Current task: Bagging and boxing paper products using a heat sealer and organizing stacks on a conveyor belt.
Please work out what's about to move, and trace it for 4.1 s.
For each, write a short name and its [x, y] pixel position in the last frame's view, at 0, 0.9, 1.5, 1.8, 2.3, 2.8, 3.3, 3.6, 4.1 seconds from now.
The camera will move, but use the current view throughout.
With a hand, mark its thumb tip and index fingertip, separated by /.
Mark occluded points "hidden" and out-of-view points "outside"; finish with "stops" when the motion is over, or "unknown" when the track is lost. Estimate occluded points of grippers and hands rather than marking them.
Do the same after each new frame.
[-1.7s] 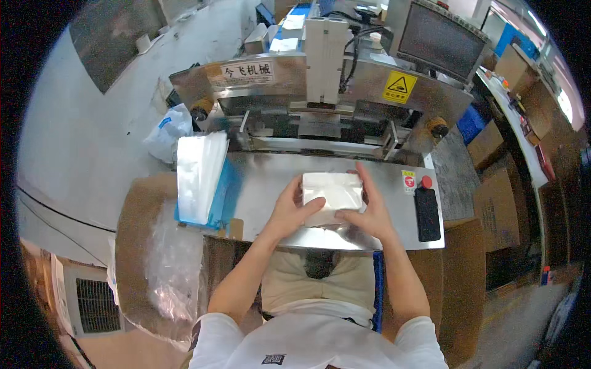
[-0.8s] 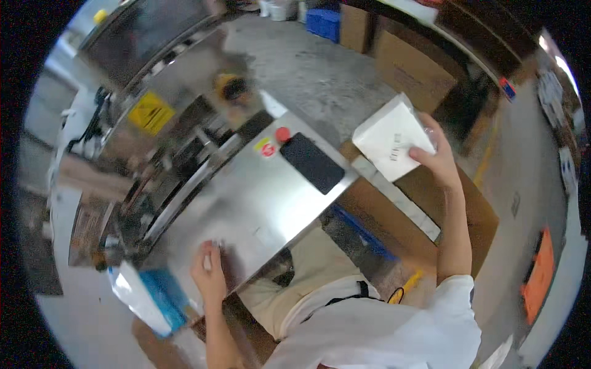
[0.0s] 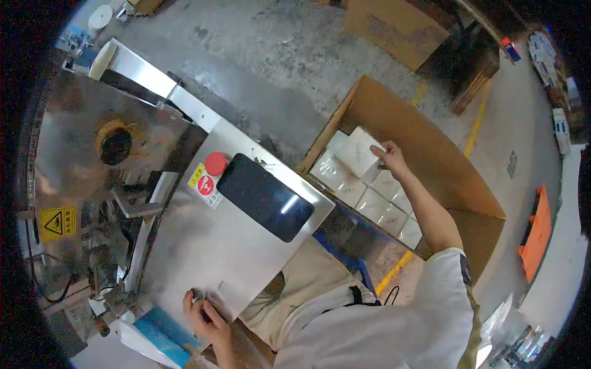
wrapped white napkin pack: [358, 153] [359, 160] [345, 150] [345, 144] hidden hidden hidden hidden hidden
clear plastic bag: hidden hidden hidden hidden hidden [149, 340] outside [213, 357] [223, 347]
left hand: [208, 304]/[205, 302] [210, 309]/[205, 305] [208, 311]/[204, 308] [209, 304]/[206, 302] outside [144, 345]/[143, 343] outside/[170, 367] [208, 367]/[210, 359] [223, 354]/[211, 343]
right hand: [375, 148]/[381, 146] [370, 164]/[376, 153] [353, 152]/[348, 162] [353, 160]/[356, 164] [392, 146]/[388, 133] [286, 226]/[272, 196] [178, 358]/[134, 349] [198, 340]/[193, 337] [228, 339]/[221, 338]

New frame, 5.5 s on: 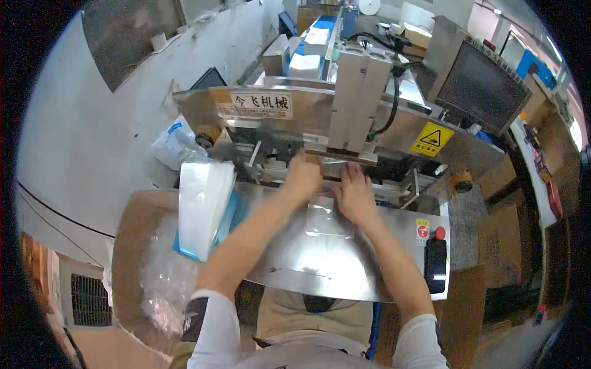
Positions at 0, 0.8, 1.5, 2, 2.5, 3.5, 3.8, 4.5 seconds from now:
wrapped white napkin pack: hidden hidden [325, 208] [325, 208] [325, 208] [348, 271] [374, 271] [431, 316]
clear plastic bag: [328, 208] [325, 200] [332, 196] hidden hidden hidden hidden hidden
left hand: [325, 183]/[322, 174] [335, 261]/[321, 237] [331, 258]/[305, 230] [327, 260]/[305, 232] [311, 239]/[290, 218] [339, 254]/[340, 246] [300, 216]/[302, 213] [318, 266]/[314, 264]
right hand: [337, 186]/[345, 169] [335, 173]/[347, 154] [343, 166]/[350, 158] [371, 278]/[373, 260] [364, 237]/[369, 220] [354, 291]/[378, 233] [379, 289]/[401, 242] [430, 324]/[427, 325]

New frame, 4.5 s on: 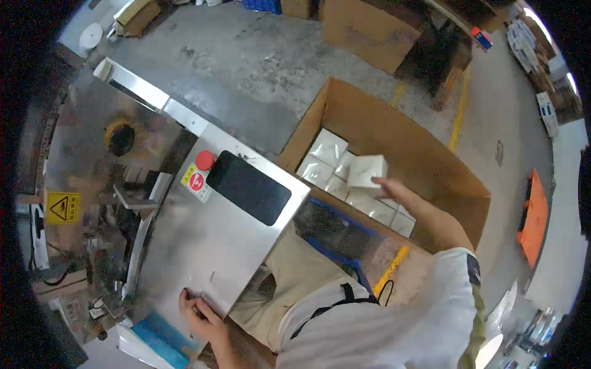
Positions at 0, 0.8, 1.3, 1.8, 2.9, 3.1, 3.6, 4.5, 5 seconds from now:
clear plastic bag: hidden hidden hidden [141, 358] [223, 354] [210, 347] [205, 331] [162, 257] [156, 252]
left hand: [201, 302]/[200, 301] [183, 330]/[183, 327] [159, 362]/[160, 360] [136, 365]/[133, 361] [204, 342]/[205, 339] [210, 354]/[195, 342] [196, 345]/[199, 337] [142, 254]/[132, 250] [199, 294]/[178, 290]
right hand: [375, 179]/[377, 178] [357, 183]/[352, 172] [333, 141]/[328, 126] [250, 236]/[224, 202] [218, 348]/[209, 348] [225, 342]/[217, 340] [223, 320]/[220, 312] [138, 239]/[130, 227] [133, 234]/[123, 221]

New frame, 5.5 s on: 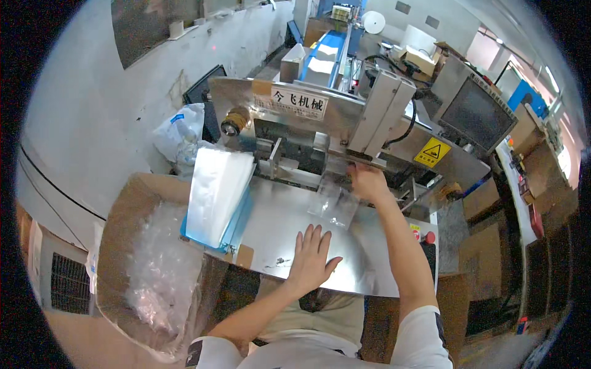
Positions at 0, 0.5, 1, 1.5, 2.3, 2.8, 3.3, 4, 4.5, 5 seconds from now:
wrapped white napkin pack: hidden [339, 207] [339, 207] [338, 210] [427, 281] [418, 331] [401, 336] hidden hidden hidden
clear plastic bag: hidden hidden hidden hidden hidden hidden hidden hidden [212, 180] [343, 280]
left hand: [341, 258]/[330, 235] [340, 258]/[330, 228] [335, 252]/[314, 221] [331, 204]/[317, 199] [334, 210]/[333, 196] [340, 193]/[337, 187] [324, 209]/[327, 202] [144, 214]/[144, 211] [200, 165]/[201, 159] [329, 278]/[327, 277]
right hand: [353, 172]/[357, 163] [376, 204]/[381, 187] [375, 256]/[383, 238] [359, 216]/[359, 206] [441, 287]/[454, 264] [427, 336]/[420, 341] [400, 321]/[395, 327] [423, 306]/[424, 303] [448, 284]/[450, 273] [361, 265]/[362, 262]

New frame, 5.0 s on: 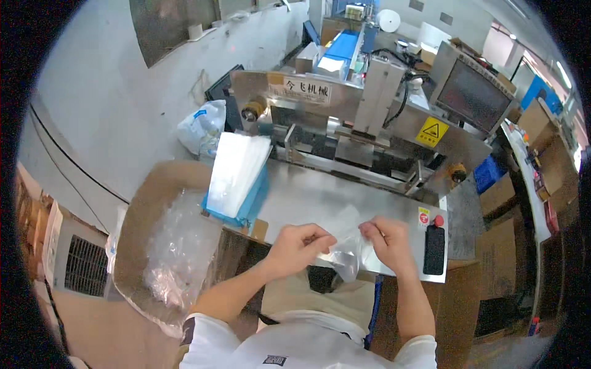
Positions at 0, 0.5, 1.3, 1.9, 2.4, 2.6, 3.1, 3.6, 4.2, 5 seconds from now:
wrapped white napkin pack: hidden hidden hidden hidden hidden hidden hidden [346, 184] [346, 184] [363, 248]
clear plastic bag: [345, 244] [346, 249] [346, 197] [347, 190] [344, 187] [347, 185] [349, 178] hidden hidden hidden
left hand: [332, 241]/[331, 243] [352, 255]/[360, 239] [334, 178]/[327, 182] [346, 175]/[343, 164] [351, 231]/[340, 210] [351, 231]/[341, 209] [346, 225]/[328, 201] [341, 221]/[315, 195] [324, 179]/[313, 175] [358, 238]/[360, 208]
right hand: [362, 230]/[364, 228] [357, 257]/[362, 251] [370, 191]/[371, 192] [354, 164]/[362, 153] [354, 162]/[362, 148] [357, 159]/[365, 146] [361, 151]/[365, 150] [392, 222]/[400, 204] [372, 206]/[378, 197] [375, 264]/[390, 220]

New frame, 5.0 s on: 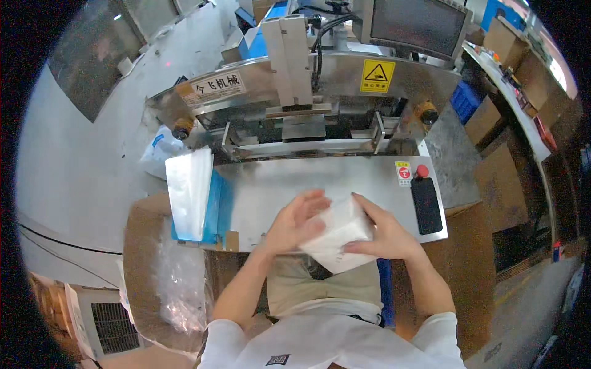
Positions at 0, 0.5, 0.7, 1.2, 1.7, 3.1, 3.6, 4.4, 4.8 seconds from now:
wrapped white napkin pack: [339, 235] [474, 264] [447, 289] [427, 298] hidden hidden hidden hidden hidden
clear plastic bag: hidden hidden hidden hidden hidden [324, 272] [320, 251] [297, 173] [305, 168]
left hand: [328, 228]/[325, 191] [332, 168]/[320, 169] [309, 157]/[305, 148] [195, 196]/[194, 185] [177, 190]/[173, 190] [325, 268]/[329, 241] [297, 251]/[291, 249] [295, 129]/[292, 124] [325, 223]/[308, 199]
right hand: [356, 250]/[362, 196] [483, 267]/[486, 264] [454, 289]/[459, 292] [402, 301]/[404, 304] [454, 260]/[457, 254] [334, 255]/[335, 249] [358, 259]/[349, 250] [315, 135]/[316, 129] [313, 141]/[316, 124]

